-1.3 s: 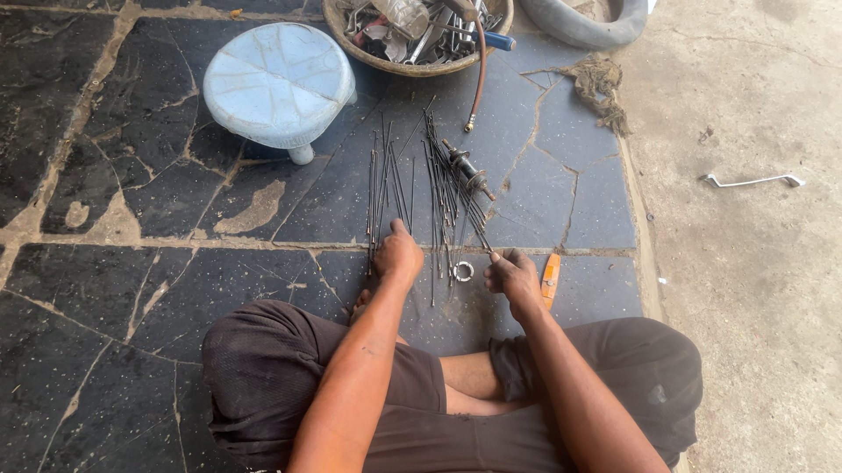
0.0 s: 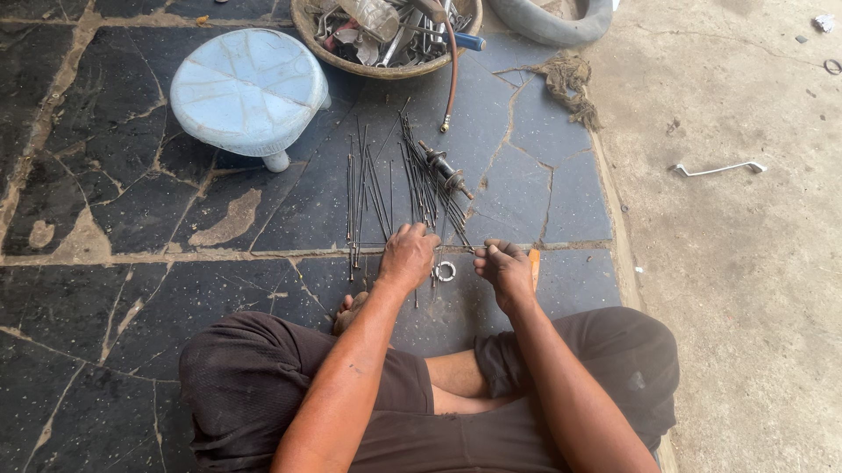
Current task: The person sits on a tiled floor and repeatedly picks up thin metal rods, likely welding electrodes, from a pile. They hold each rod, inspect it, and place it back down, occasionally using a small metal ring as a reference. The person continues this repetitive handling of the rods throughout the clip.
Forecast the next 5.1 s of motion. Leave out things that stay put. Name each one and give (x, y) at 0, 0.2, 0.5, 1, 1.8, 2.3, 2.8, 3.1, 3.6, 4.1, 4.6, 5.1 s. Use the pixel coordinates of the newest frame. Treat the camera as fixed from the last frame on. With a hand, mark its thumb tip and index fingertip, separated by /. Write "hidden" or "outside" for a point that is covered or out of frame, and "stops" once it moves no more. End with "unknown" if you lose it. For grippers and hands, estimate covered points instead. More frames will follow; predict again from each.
left hand: (429, 250)/(436, 244) (429, 251)/(435, 245) (427, 251)/(436, 244) (426, 249)/(434, 246) (425, 247)/(438, 245) (420, 249)/(437, 244) (421, 248)/(437, 245) (422, 247)/(437, 244) (421, 249)/(437, 245) (420, 248)/(437, 245) (387, 212)/(352, 181) (370, 237)/(353, 209)
right hand: (493, 247)/(488, 243) (493, 247)/(489, 244) (492, 248)/(487, 244) (490, 250)/(485, 247) (492, 241)/(485, 254) (491, 242)/(482, 255) (491, 242)/(484, 255) (493, 240)/(483, 258) (489, 243)/(483, 254) (493, 239)/(485, 258) (483, 245)/(479, 255) (479, 250)/(474, 260)

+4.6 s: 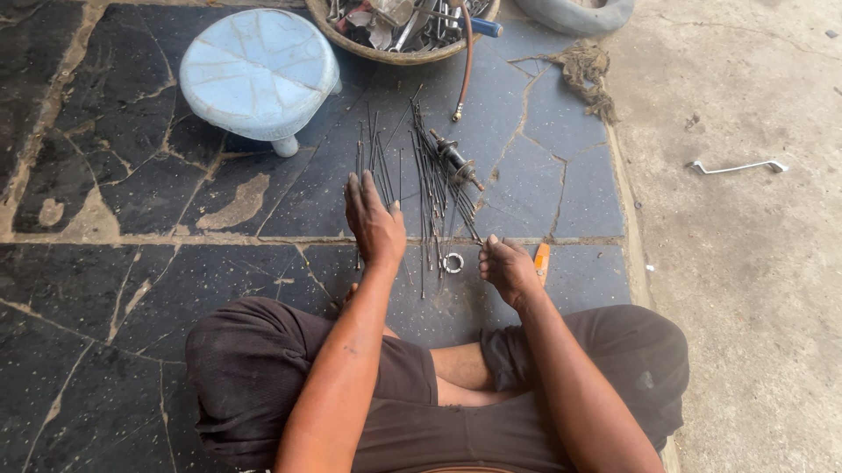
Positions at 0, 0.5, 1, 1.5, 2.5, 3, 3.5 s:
left hand: (397, 201)/(362, 169) (378, 226)/(362, 197) (369, 226)/(362, 218) (386, 219)/(384, 212) (408, 226)/(409, 213) (402, 227)/(391, 221) (404, 240)/(392, 243)
right hand: (493, 237)/(488, 248) (488, 242)/(482, 252) (487, 243)/(481, 253) (487, 244)/(480, 253) (505, 233)/(498, 237) (509, 234)/(509, 231) (580, 225)/(573, 223)

